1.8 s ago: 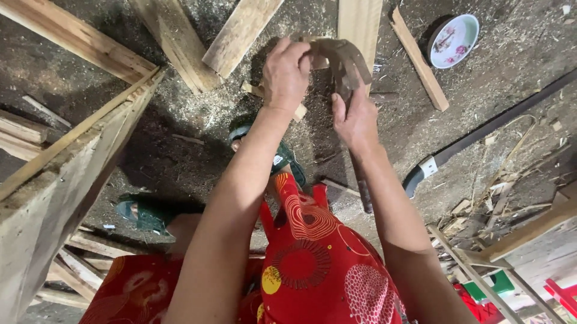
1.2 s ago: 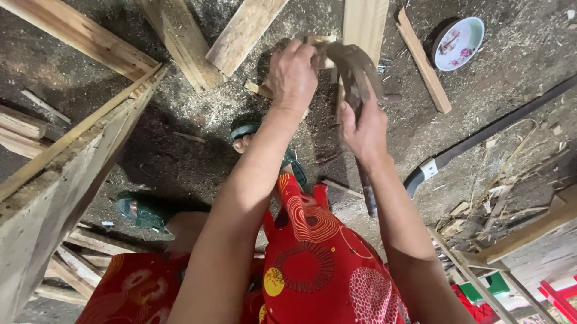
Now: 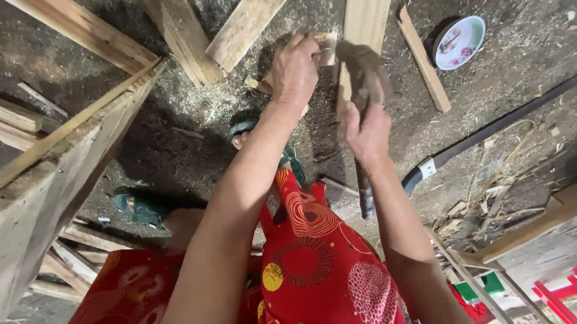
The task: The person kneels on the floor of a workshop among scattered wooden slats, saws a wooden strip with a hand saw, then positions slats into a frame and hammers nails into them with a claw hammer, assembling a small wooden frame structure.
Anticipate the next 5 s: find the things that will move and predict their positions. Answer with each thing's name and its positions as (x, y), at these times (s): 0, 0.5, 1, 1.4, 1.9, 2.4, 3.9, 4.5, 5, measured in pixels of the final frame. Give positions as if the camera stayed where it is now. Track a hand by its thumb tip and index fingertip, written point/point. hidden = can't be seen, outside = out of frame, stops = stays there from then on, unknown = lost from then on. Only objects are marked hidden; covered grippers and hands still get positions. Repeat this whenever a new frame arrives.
claw hammer: (363, 126) (362, 123) (355, 118) (360, 121) (352, 122) (365, 122) (358, 146) stops
wide brown wooden board: (68, 130) (68, 130) (68, 130) (68, 130) (68, 130) (68, 130) (68, 130) (68, 130) outside
left hand: (318, 54)/(323, 48) (312, 57)/(316, 61) (311, 57)/(320, 53) (310, 55)/(318, 51) (311, 56)/(317, 53) (307, 55)/(314, 45) (238, 194)/(245, 180) unknown
right hand: (353, 99)/(371, 73) (351, 102)/(371, 77) (343, 108)/(350, 85) (345, 108)/(353, 95) (340, 104)/(353, 83) (361, 112)/(381, 87) outside unknown

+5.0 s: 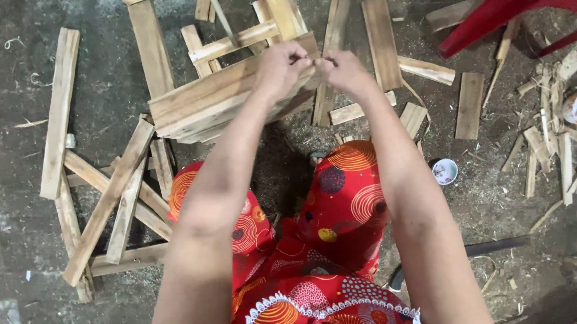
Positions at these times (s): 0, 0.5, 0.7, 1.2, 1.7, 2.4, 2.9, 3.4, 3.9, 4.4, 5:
claw hammer: (408, 156) (408, 156) (408, 156) (408, 156) (408, 156) (408, 156) (408, 156) (408, 156) (408, 156) (371, 195) (415, 159)
wide brown wooden board: (233, 86) (307, 64) (281, 66) (233, 69) (239, 68) (239, 67) (235, 73) (254, 73) (245, 70) (241, 68) (245, 61)
left hand: (307, 62)/(308, 62) (383, 56)/(379, 55) (355, 53)/(351, 56) (315, 39)/(316, 38) (325, 40)/(324, 42) (327, 37)/(328, 37) (324, 38)/(325, 36) (337, 34)/(337, 32) (332, 33)/(333, 39) (338, 42)/(331, 44) (343, 51)/(338, 51)
right hand: (323, 63)/(324, 70) (389, 72)/(384, 65) (361, 70)/(355, 52) (330, 58)/(329, 29) (333, 58)/(331, 29) (336, 52)/(329, 38) (371, 107)/(372, 93) (350, 81)/(348, 35) (372, 109)/(377, 82) (366, 212)/(380, 200) (379, 121)/(378, 105)

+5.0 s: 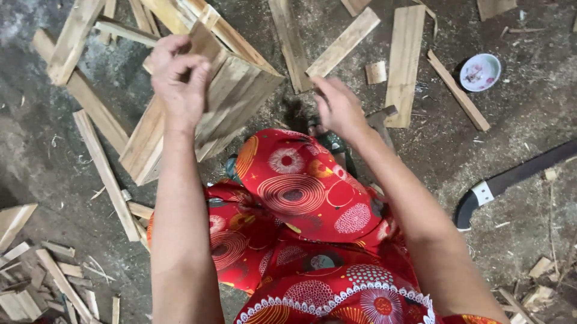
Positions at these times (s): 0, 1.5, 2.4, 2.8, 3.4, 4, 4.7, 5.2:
wide brown wooden board: (169, 106) (174, 104) (171, 111) (169, 113) (171, 113) (174, 115) (186, 113) (188, 111)
small metal nail: hidden (204, 49) hidden hidden hidden hidden hidden (140, 86)
left hand: (212, 62)/(208, 65) (206, 54)/(208, 54) (204, 42)/(207, 44) (205, 43)/(203, 43) (205, 43)/(206, 48) (208, 43)/(211, 49) (227, 54)/(223, 52) (148, 91)/(150, 90)
right hand: (321, 95)/(308, 81) (262, 47)/(240, 39) (232, 66)/(223, 46) (237, 70)/(226, 51) (237, 69)/(222, 50) (237, 69)/(228, 56) (252, 66)/(239, 52) (246, 67)/(238, 52)

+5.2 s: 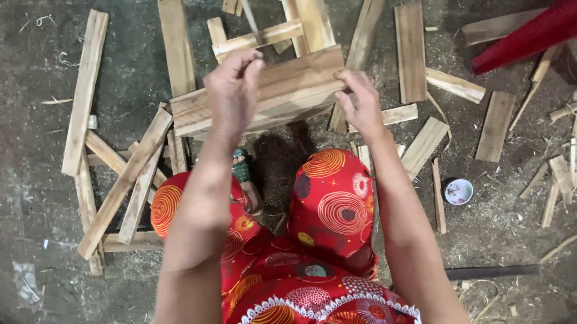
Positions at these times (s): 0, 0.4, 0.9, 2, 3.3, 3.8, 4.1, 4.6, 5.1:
claw hammer: (395, 178) (395, 178) (395, 178) (395, 178) (395, 178) (395, 178) (382, 210) (380, 211) (422, 220)
wide brown wooden board: (259, 92) (257, 94) (256, 97) (263, 93) (264, 92) (267, 93) (258, 90) (255, 94) (247, 95)
small metal nail: (259, 55) hidden hidden (328, 61) (327, 60) (334, 55) (333, 60) stops
left hand: (260, 62)/(266, 64) (236, 90)/(243, 82) (320, 67)/(323, 66) (322, 66)/(323, 68) (323, 64)/(325, 65) (331, 60)/(335, 57) (330, 63)/(334, 62) (329, 65)/(327, 70) (332, 67)/(330, 69)
right hand: (335, 90)/(334, 75) (334, 92)/(344, 61) (340, 91)/(345, 66) (345, 89)/(346, 68) (342, 89)/(343, 69) (367, 115)/(373, 95) (383, 190)/(384, 182) (374, 214)/(387, 205) (417, 205)/(420, 203)

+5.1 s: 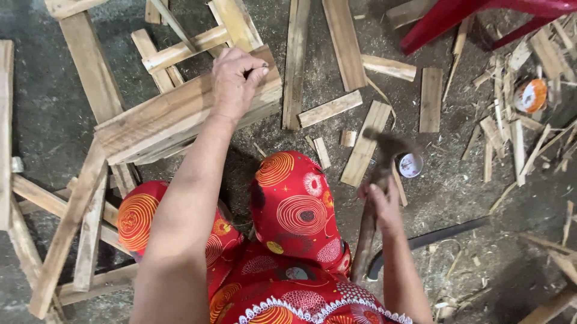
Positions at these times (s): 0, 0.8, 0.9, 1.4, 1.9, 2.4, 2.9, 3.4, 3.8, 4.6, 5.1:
claw hammer: (373, 200) (296, 141) (301, 139) (293, 137) (290, 140) (283, 141) (291, 136) (276, 117) (292, 131) (280, 132) (271, 126)
wide brown wooden board: (185, 106) (192, 113) (193, 111) (194, 113) (192, 116) (191, 113) (191, 114) (193, 114) (193, 114) (190, 113) (187, 109)
small metal nail: (266, 66) (263, 66) (264, 64) (264, 67) (255, 73) stops
left hand: (268, 69)/(266, 72) (272, 74)/(272, 71) (270, 76)/(272, 69) (271, 75)/(270, 70) (274, 101)/(252, 51) (278, 94)/(249, 46) (278, 95)/(251, 47) (280, 94)/(252, 47) (278, 94)/(252, 49) (270, 103)/(245, 53) (266, 94)/(242, 48)
right hand: (367, 187)/(369, 185) (290, 112)/(307, 61) (297, 118)/(308, 59) (288, 115)/(305, 58) (287, 112)/(307, 60) (282, 114)/(299, 58) (294, 118)/(300, 63) (289, 100)/(291, 40) (298, 112)/(299, 56) (283, 102)/(295, 48) (281, 109)/(287, 57)

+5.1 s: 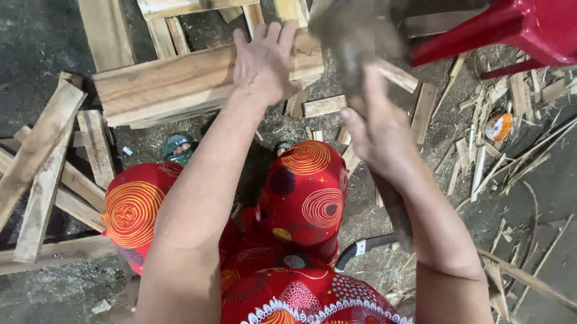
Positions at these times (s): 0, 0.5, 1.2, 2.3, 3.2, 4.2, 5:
claw hammer: (371, 131) (373, 127) (380, 140) (374, 163) (373, 148) (376, 148) (424, 132)
left hand: (300, 83)/(289, 27) (300, 82)/(291, 26) (298, 87)/(287, 32) (288, 99)/(276, 38) (308, 72)/(301, 33) (290, 90)/(287, 32) (295, 97)/(287, 36)
right hand: (346, 109)/(371, 56) (351, 108)/(380, 50) (349, 107)/(363, 49) (345, 124)/(359, 82) (351, 115)/(374, 69) (360, 101)/(383, 56) (394, 72)/(412, 18)

